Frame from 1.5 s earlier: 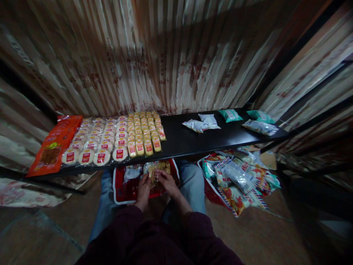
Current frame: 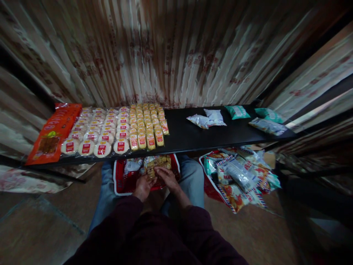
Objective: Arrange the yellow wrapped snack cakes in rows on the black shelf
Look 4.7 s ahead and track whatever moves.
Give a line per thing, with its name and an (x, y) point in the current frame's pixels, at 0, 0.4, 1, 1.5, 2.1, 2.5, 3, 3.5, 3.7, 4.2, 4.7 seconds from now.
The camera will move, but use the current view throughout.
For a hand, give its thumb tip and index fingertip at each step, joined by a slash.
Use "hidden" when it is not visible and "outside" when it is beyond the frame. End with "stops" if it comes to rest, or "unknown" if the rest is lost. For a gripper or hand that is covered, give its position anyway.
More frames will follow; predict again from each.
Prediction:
yellow wrapped snack cake: (151, 172) (150, 169) (154, 168) (156, 167) (163, 166) (166, 163) (169, 157) (175, 145) (174, 140) (172, 134) (169, 133)
left hand: (150, 175)/(149, 171) (151, 172)/(149, 169) (152, 171)/(152, 167) (154, 174)/(154, 168) (157, 176)/(161, 169) (160, 175)/(164, 166) (163, 170)/(168, 161) (168, 159)/(173, 149) (170, 155)/(175, 146) (172, 150)/(174, 141) (172, 148)/(174, 140)
right hand: (157, 170)/(155, 169) (154, 173)/(154, 170) (154, 173)/(154, 169) (158, 172)/(157, 168) (164, 170)/(161, 166) (167, 166)/(164, 163) (171, 161)/(168, 157) (176, 149)/(174, 144) (176, 143)/(174, 139) (173, 138)/(172, 134) (172, 137)/(170, 133)

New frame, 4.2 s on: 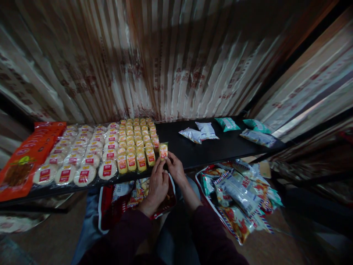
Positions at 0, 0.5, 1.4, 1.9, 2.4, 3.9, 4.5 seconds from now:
left hand: (164, 171)/(166, 160) (164, 169)/(166, 159) (165, 169)/(165, 158) (165, 172)/(164, 160) (164, 173)/(164, 161) (131, 201)/(136, 199) (143, 191)/(145, 183)
right hand: (165, 157)/(163, 152) (164, 155)/(162, 150) (161, 153)/(160, 152) (166, 144)/(161, 142) (164, 143)/(158, 141) (146, 198)/(143, 198) (149, 190)/(149, 188)

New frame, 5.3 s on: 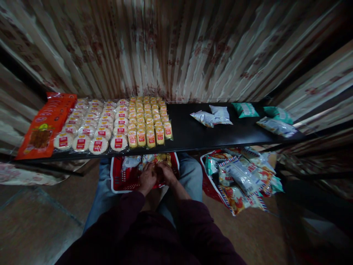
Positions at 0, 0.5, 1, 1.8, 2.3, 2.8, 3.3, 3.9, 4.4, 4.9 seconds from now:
yellow wrapped snack cake: (156, 164) (159, 163) (159, 165) (155, 168) (154, 172) (155, 171) (153, 173) (151, 174) (152, 177) (151, 173)

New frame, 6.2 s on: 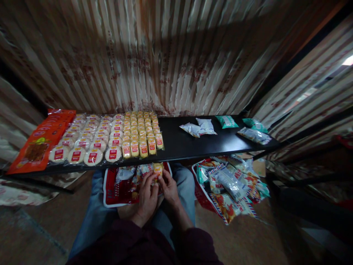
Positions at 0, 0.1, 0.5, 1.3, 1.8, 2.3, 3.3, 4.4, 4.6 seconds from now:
yellow wrapped snack cake: (158, 171) (160, 166) (165, 149) (162, 144) (161, 145) (161, 146) (160, 145) (161, 148) (161, 148)
left hand: (155, 183)/(158, 176) (157, 181)/(161, 173) (161, 164)/(167, 153) (161, 162)/(164, 150) (159, 163)/(163, 151) (162, 163)/(163, 152) (163, 161)/(164, 150) (140, 187)/(145, 182) (133, 189)/(136, 189)
right hand: (159, 176)/(159, 169) (161, 172)/(161, 165) (167, 152)/(166, 148) (165, 147)/(163, 144) (163, 147)/(163, 144) (168, 139)/(166, 137) (166, 130)/(162, 128) (147, 169)/(143, 173) (146, 181)/(144, 181)

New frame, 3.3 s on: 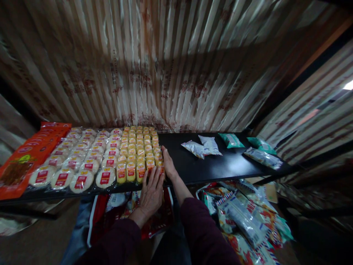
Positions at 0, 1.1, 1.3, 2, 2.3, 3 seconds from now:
left hand: (162, 188)/(164, 174) (134, 219)/(140, 212) (126, 220)/(129, 219) unknown
right hand: (166, 150)/(161, 146) (143, 200)/(137, 204) (142, 211)/(138, 209) (142, 228)/(134, 225) (139, 223)/(131, 222) (141, 209)/(136, 207)

